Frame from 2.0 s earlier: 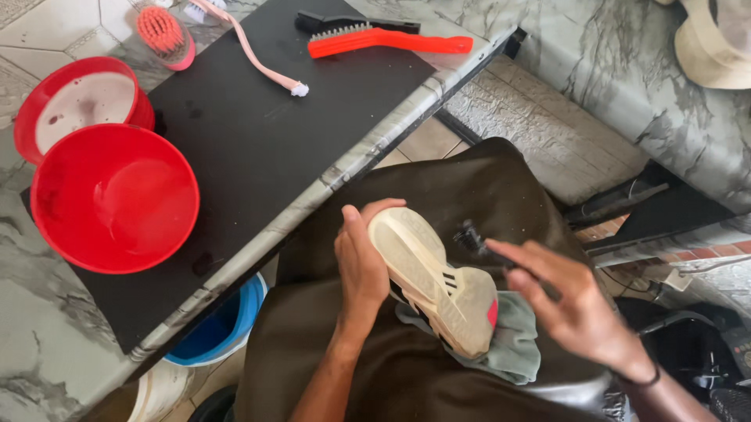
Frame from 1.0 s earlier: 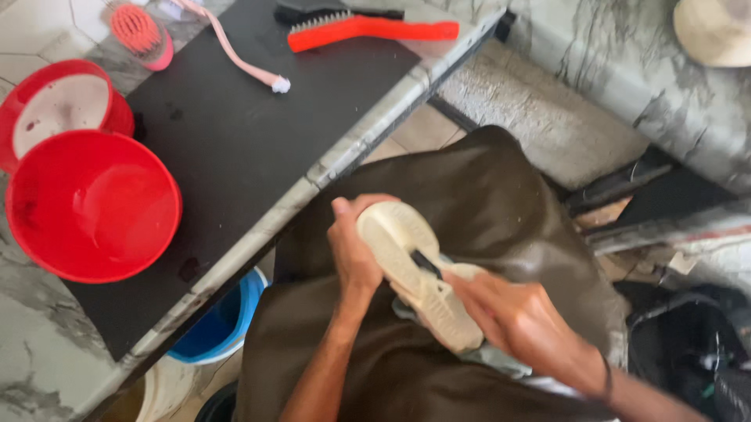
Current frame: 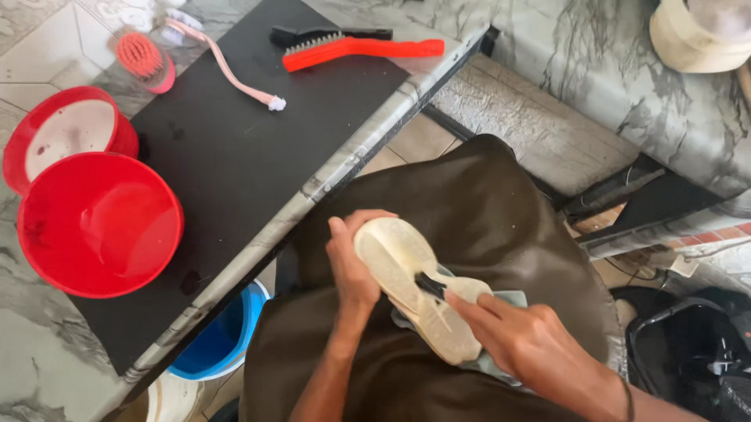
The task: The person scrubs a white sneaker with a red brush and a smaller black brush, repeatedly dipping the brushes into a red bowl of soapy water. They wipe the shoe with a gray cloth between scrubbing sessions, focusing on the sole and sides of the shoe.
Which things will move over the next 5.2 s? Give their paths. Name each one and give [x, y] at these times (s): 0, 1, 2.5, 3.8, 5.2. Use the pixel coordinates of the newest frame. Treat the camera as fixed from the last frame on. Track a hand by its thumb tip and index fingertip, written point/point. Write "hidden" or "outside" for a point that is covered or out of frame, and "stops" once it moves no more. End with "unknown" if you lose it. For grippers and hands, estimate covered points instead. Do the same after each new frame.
white sneaker: [419, 290] [409, 279] [409, 324] [422, 301] [417, 315]
red long-handled brush: [363, 48] [363, 48] [363, 48] [488, 272] [456, 246]
small black brush: [444, 292] [441, 291] hidden [320, 84] [320, 84]
left hand: [333, 228]/[397, 229] [321, 220]/[382, 223] [315, 225]/[381, 238] [333, 216]/[392, 223] [329, 238]/[393, 243]
right hand: [476, 331]/[453, 303] [471, 325]/[449, 299] [436, 229]/[461, 252] [480, 237]/[498, 260] [472, 214]/[482, 240]

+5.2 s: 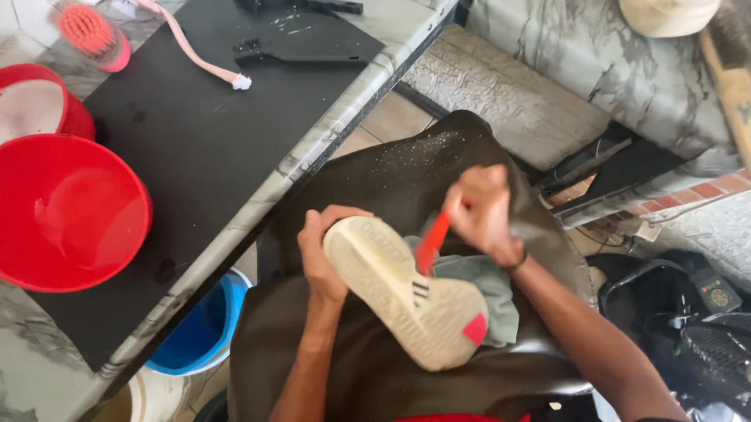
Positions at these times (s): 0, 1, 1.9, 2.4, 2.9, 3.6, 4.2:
white sneaker: [405, 293] [425, 311] [383, 313] [378, 322] [376, 315] [370, 321] [361, 304]
red long-handled brush: [441, 225] [453, 231] [422, 293] [436, 227] [415, 252] [392, 6] [314, 9]
gray cloth: [487, 293] [487, 293] [487, 293] [487, 293] [487, 293] [487, 293] [463, 278]
left hand: [313, 219]/[379, 223] [388, 187]/[428, 224] [322, 196]/[398, 222] [301, 215]/[370, 231] [297, 212]/[367, 224] [283, 204]/[354, 236] [264, 205]/[353, 223]
right hand: [457, 193]/[467, 219] [418, 224]/[454, 242] [419, 265]/[438, 287] [453, 196]/[462, 222] [431, 218]/[443, 242] [437, 27]/outside [487, 248]/[472, 236]

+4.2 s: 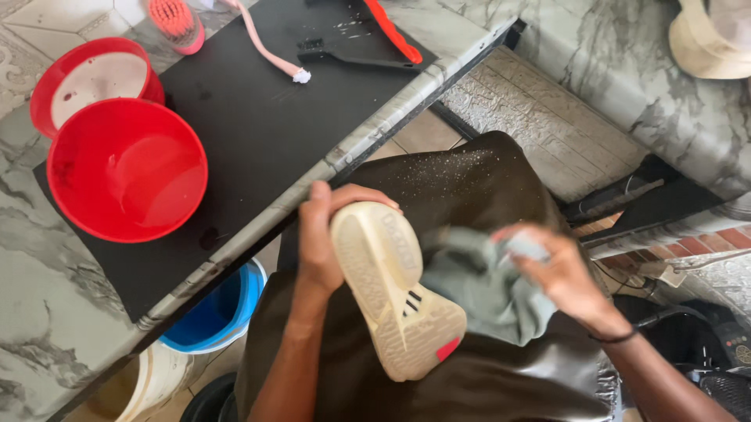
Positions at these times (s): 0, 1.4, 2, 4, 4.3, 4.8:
white sneaker: [394, 293] [427, 275] [422, 275] [393, 281] [415, 260] [400, 258]
gray cloth: [490, 285] [462, 275] [514, 278] [583, 272] [504, 231] [528, 235]
left hand: [317, 189]/[393, 217] [389, 173]/[438, 209] [357, 171]/[413, 199] [276, 163]/[388, 195] [322, 340]/[423, 249] [266, 391]/[372, 280]
right hand: [513, 262]/[500, 248] [470, 310]/[474, 306] [556, 305]/[518, 280] [609, 290]/[587, 229] [470, 338]/[474, 299] [540, 332]/[525, 267]

